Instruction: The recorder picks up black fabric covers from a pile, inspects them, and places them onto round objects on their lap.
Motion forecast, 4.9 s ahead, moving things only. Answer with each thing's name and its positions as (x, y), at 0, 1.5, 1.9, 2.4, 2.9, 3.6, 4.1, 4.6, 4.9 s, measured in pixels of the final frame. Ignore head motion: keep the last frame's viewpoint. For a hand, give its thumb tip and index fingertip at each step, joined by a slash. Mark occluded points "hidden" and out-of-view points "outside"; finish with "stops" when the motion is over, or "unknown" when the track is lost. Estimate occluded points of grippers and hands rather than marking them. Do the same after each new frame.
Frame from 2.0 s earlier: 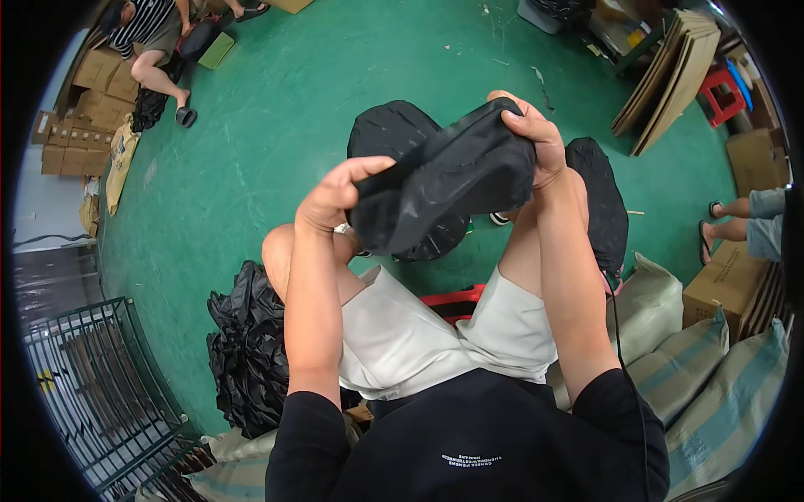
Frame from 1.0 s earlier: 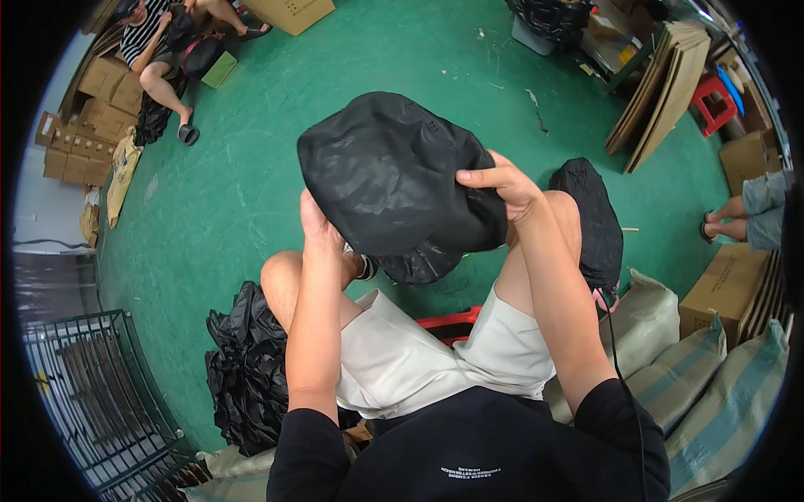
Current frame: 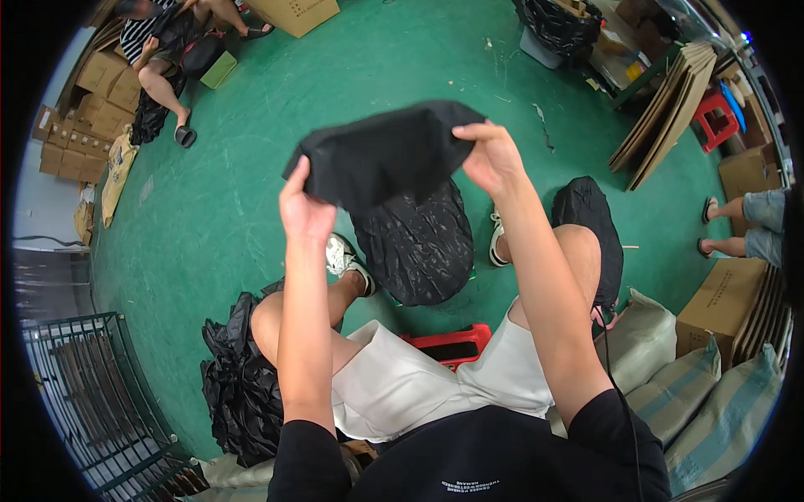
black fabric cover: (383, 153) (403, 201) (408, 204) (406, 217) (408, 219) (407, 209) (388, 210) stops
black fabric cover: hidden hidden hidden hidden hidden hidden hidden (361, 382) (372, 361)
left hand: (302, 159)/(319, 144) (377, 236)/(374, 246) (380, 247)/(379, 255) (375, 253)/(374, 260) (376, 258)/(371, 268) (420, 273)/(401, 251) (413, 346)/(410, 322) (327, 366)/(325, 368) (385, 369)/(376, 365)
right hand: (459, 122)/(447, 112) (448, 207)/(462, 204) (465, 222)/(471, 221) (453, 242)/(454, 247) (463, 237)/(464, 242) (430, 266)/(428, 250) (436, 282)/(436, 253) (450, 278)/(449, 260) (453, 273)/(452, 256)

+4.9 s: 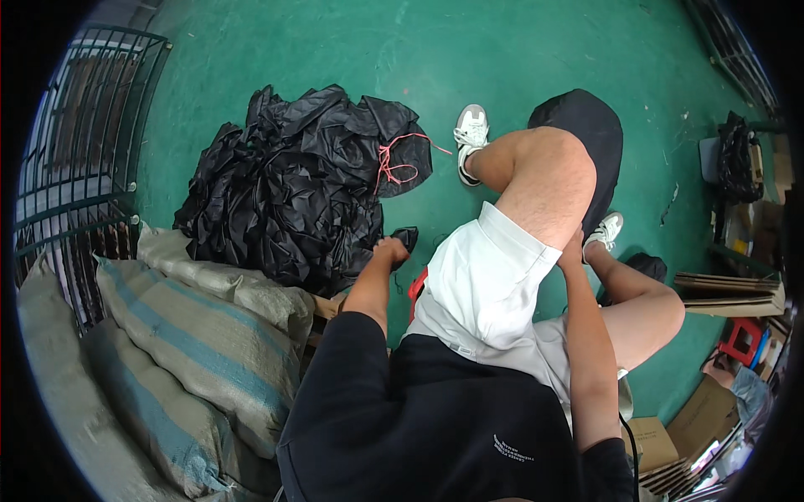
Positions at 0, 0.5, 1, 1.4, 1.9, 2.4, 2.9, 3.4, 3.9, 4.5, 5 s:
black fabric cover: (401, 240) (360, 215) (519, 33) (671, 133) (675, 130) (679, 144) (652, 182) (653, 190) (679, 175) (686, 192) (668, 190)
left hand: (408, 256)/(399, 246) (358, 223)/(358, 219) outside (664, 121)/(678, 86) (653, 144)/(681, 109) (652, 130)/(654, 90) (642, 109)/(648, 111) (639, 63)/(672, 114) (660, 103)/(665, 117) (651, 112)/(667, 105) (630, 103)/(634, 113)
right hand: (553, 233)/(562, 220) (539, 232)/(554, 224) (564, 184)/(570, 180) (683, 175)/(675, 148) (684, 156)/(678, 149) (694, 164)/(691, 178) (712, 188)/(706, 182) (691, 194)/(671, 181) (720, 209)/(714, 195) (729, 215)/(731, 206) (727, 214)/(729, 199)

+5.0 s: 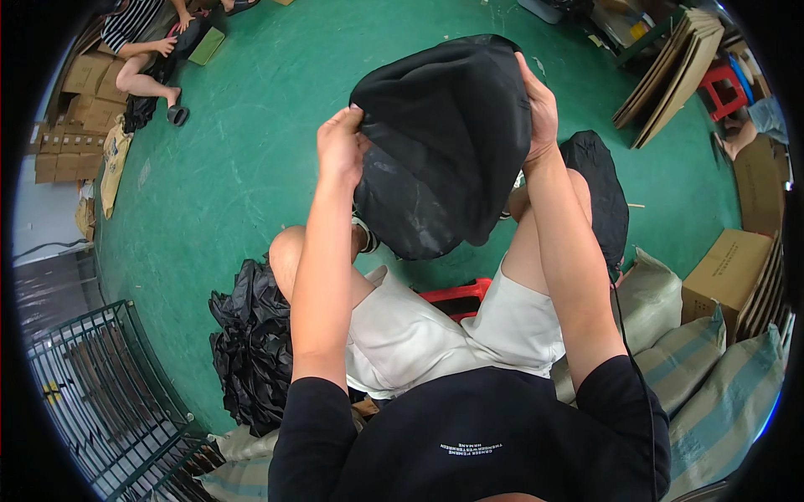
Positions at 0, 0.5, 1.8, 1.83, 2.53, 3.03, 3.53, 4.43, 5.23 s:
black fabric cover: (446, 125) (435, 108) (379, 139) (373, 134) (427, 120) (435, 114) (348, 143) (357, 122) (340, 28)
left hand: (356, 104)/(370, 104) (310, 159)/(365, 104) (311, 103)/(334, 87) (305, 103)/(328, 86) (404, 120)/(423, 130) (406, 126)/(420, 140) (311, 119)/(330, 107) (301, 103)/(298, 92) (249, 13)/(253, 11)
right hand: (521, 59)/(491, 54) (542, 57)/(517, 43) (446, 107)/(435, 105) (446, 109)/(437, 108) (444, 116)/(429, 102) (473, 89)/(466, 76) (426, 136)/(429, 136) (440, 94)/(442, 90) outside

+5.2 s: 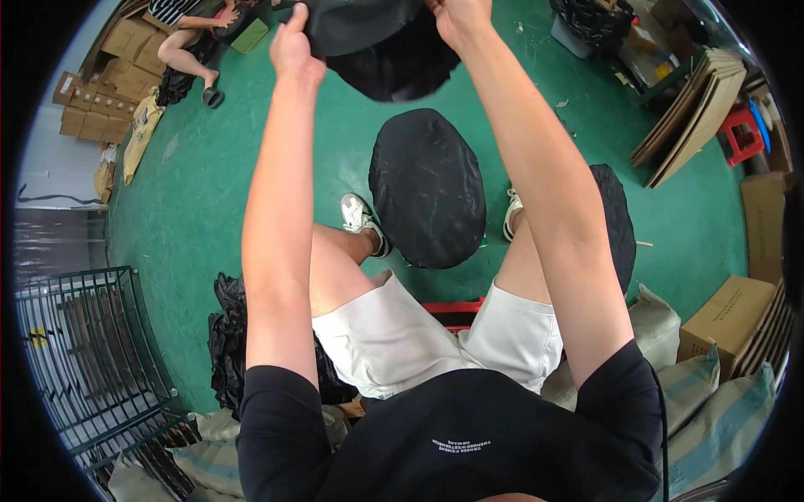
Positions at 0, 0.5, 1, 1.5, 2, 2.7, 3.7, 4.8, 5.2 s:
black fabric cover: (383, 38) (410, 154) (425, 160) (431, 182) (426, 185) (421, 184) (427, 179) stops
left hand: (302, 10)/(305, 9) (382, 182)/(384, 188) (412, 193)/(413, 204) (428, 233)/(427, 239) (396, 228)/(398, 238) (394, 235)/(386, 241) unknown
right hand: outside (452, 140)/(453, 140) (456, 170)/(460, 177) (479, 209)/(485, 218) (467, 221)/(471, 227) (456, 237)/(460, 246) (414, 266)/(420, 257) (418, 263)/(423, 250) (415, 260)/(417, 246)

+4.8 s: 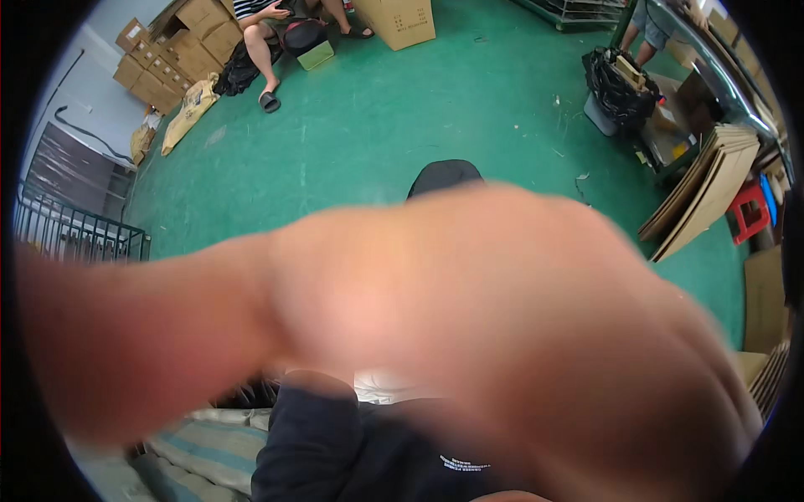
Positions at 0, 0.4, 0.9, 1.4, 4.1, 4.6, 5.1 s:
left hand: (330, 215)/(617, 237) (369, 232)/(355, 240) (366, 244)/(352, 245) (375, 173)/(379, 168) unknown
right hand: (427, 295)/(433, 285) (425, 292)/(429, 281) (419, 303)/(423, 290) (417, 299)/(419, 290) (404, 303)/(406, 295) (418, 300)/(416, 296) (436, 307)/(439, 297)

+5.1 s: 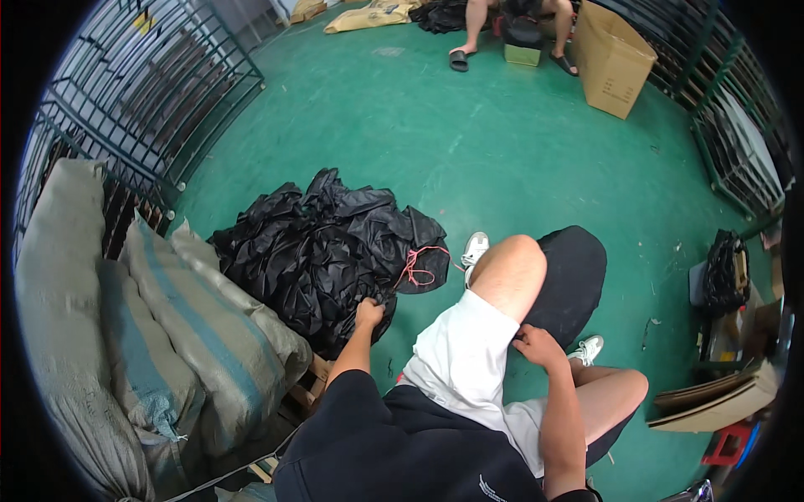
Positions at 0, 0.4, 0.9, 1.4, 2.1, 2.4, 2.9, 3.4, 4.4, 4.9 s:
black fabric cover: hidden hidden hidden hidden (339, 246) (340, 244) (432, 196) (621, 252) (638, 310) (614, 282)
left hand: (383, 307)/(374, 303) (354, 290)/(344, 286) (311, 263)/(312, 262) (325, 252)/(324, 254) (350, 254)/(345, 260) (342, 250)/(341, 252) (400, 173)/(399, 167) (615, 199)/(622, 188) (602, 291)/(598, 303) (593, 224)/(601, 233)
right hand: (516, 343)/(521, 336) (526, 348)/(533, 342) (524, 347)/(530, 341) (528, 347)/(532, 340) (527, 347)/(532, 341) (527, 344)/(532, 338) (531, 327)/(537, 317) (624, 297)/(638, 284) (655, 312)/(647, 295) (649, 306)/(647, 291)

